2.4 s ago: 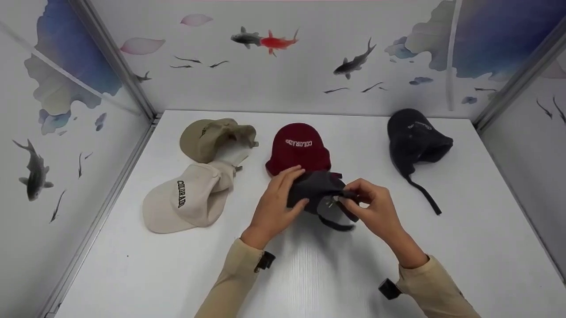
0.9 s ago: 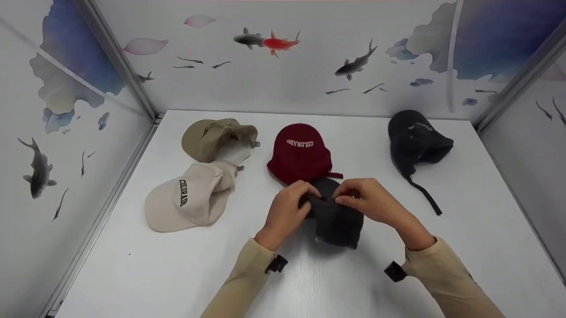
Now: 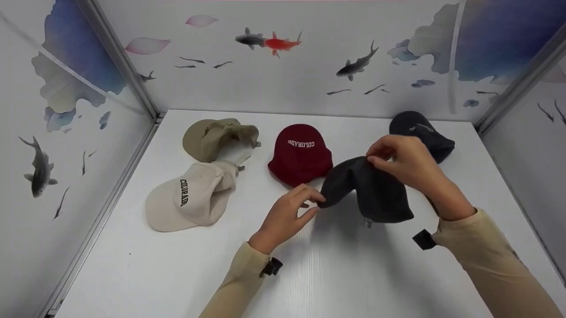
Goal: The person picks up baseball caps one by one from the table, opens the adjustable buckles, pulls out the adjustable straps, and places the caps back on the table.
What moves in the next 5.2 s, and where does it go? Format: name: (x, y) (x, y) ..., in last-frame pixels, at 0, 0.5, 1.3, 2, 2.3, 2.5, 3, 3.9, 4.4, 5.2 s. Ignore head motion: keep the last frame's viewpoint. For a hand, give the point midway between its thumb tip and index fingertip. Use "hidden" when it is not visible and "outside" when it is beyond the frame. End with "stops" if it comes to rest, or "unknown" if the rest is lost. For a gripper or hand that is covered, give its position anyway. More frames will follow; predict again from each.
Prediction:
black cap with white logo: (370, 189) (371, 153) (361, 151) (363, 150) stops
burgundy Colorado cap: (301, 155) (301, 155) (301, 155) (301, 155) (301, 155) (301, 155) (301, 153) (299, 161) (299, 168) (303, 186)
left hand: (325, 206) (323, 211) (324, 213) (323, 215) (319, 209) (313, 195) (312, 171) (304, 167) (302, 162) (311, 166)
right hand: (372, 158) (379, 129) (376, 150) (362, 151) (344, 155) (338, 157) (335, 164) (337, 168) (335, 172) (322, 199)

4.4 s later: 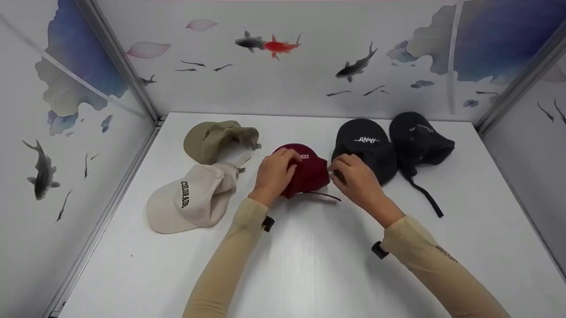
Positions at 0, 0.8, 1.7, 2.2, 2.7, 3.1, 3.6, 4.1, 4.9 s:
burgundy Colorado cap: (299, 170) (303, 187) (306, 192) (306, 191) (308, 189) (310, 186) (312, 183) (312, 186) (312, 190)
left hand: (302, 164) (311, 167) (317, 169) (315, 169) (311, 173) (314, 182) (319, 195) (311, 192) (306, 189)
right hand: (334, 173) (322, 200) (325, 201) (326, 201) (330, 196) (333, 193) (336, 190) (333, 192) (329, 200)

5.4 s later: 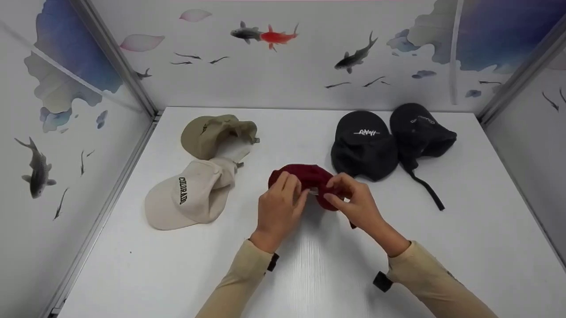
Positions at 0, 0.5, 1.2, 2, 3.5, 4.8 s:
left hand: (307, 190) (315, 192) (311, 195) (313, 194) (295, 195) (309, 181)
right hand: (329, 192) (325, 195) (329, 195) (330, 194) (337, 190) (340, 197)

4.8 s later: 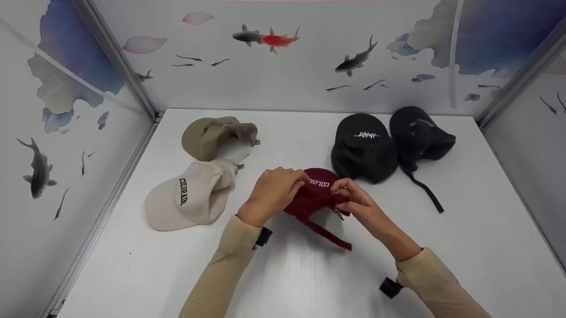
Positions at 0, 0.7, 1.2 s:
burgundy Colorado cap: (311, 193) (306, 200) (302, 177)
left hand: (310, 182) (312, 193) (304, 165)

